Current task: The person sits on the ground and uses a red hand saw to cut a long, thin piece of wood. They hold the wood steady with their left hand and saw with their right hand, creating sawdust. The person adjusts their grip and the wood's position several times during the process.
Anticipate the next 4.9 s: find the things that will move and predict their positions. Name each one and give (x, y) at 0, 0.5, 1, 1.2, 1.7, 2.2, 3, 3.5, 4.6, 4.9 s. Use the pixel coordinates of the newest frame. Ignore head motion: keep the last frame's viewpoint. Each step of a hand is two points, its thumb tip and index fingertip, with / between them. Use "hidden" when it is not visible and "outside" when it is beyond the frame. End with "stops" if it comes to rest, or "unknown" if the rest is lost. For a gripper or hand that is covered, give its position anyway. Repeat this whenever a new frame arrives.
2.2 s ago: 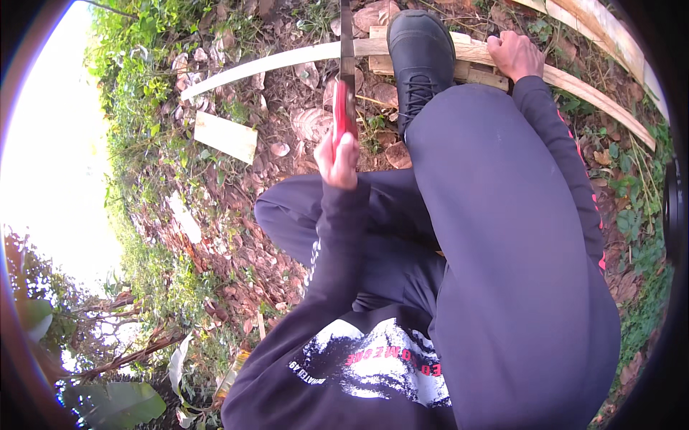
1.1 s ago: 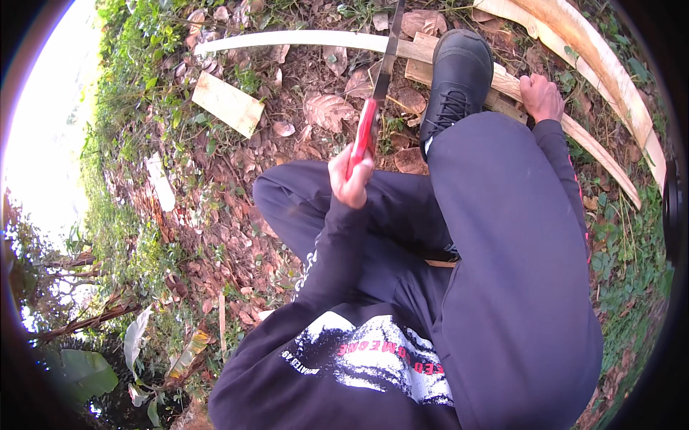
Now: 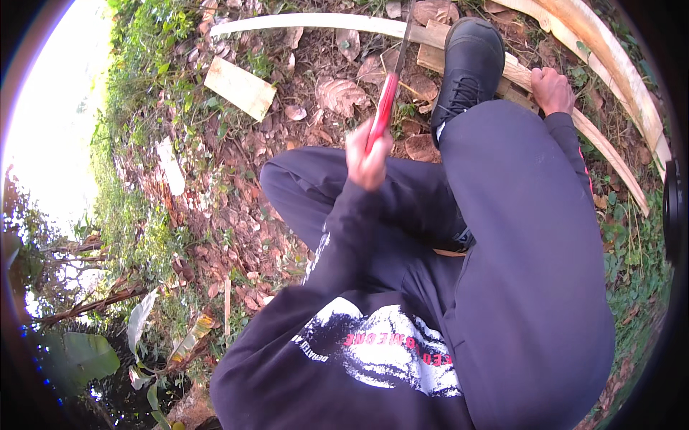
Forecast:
red-handled hand saw: (392, 77) (388, 45) (395, 29) (387, 101) (378, 135) (377, 140) (394, 55) (390, 68) (386, 98) (387, 88)
left hand: (381, 141)/(386, 138) (386, 109)/(388, 113) (394, 86)/(392, 91) (385, 149)/(387, 150) (373, 178)/(374, 181) (371, 182)/(373, 184) (378, 117)/(383, 122) (379, 128)/(383, 127) (381, 146)/(380, 149) (380, 144)/(387, 139)

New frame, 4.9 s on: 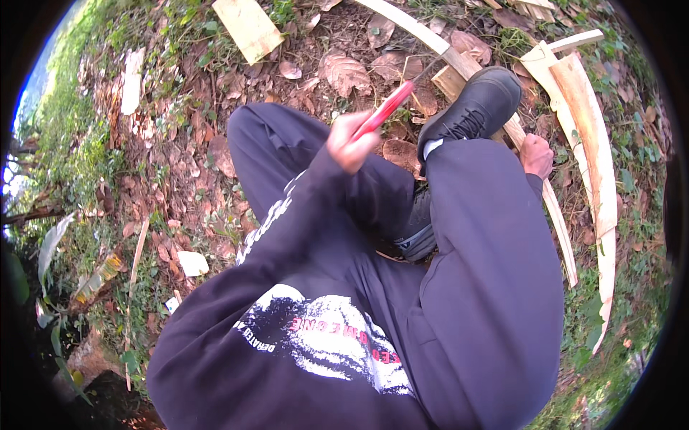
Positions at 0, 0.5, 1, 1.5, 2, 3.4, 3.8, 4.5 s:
red-handled hand saw: (407, 88) (386, 98) (377, 109) (390, 103) (424, 73) (410, 96) (397, 116) (429, 69)
left hand: (375, 135)/(382, 133) (348, 155)/(353, 153) (339, 173)/(341, 169) (357, 153)/(357, 156) (396, 110)/(392, 130) (387, 162)/(384, 144) (375, 170)/(373, 156) (395, 123)/(390, 124)

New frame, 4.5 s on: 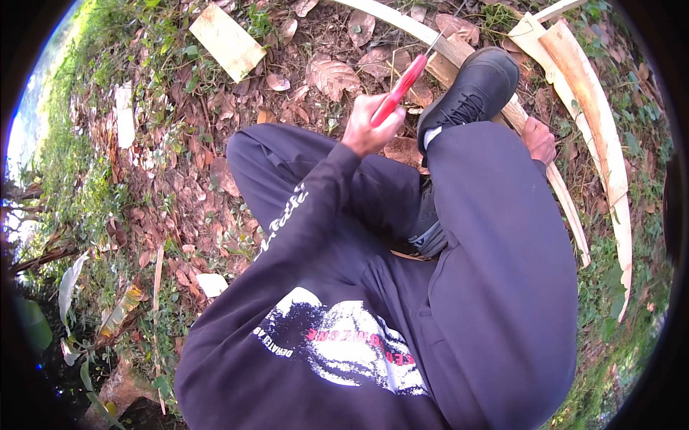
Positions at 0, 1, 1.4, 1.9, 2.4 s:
red-handled hand saw: (421, 60) (424, 51) (428, 44) (417, 77) (388, 89)
left hand: (395, 120)/(390, 122) (397, 110)/(395, 113) (407, 97)/(404, 103) (392, 134)/(387, 138) (376, 143)/(373, 144)

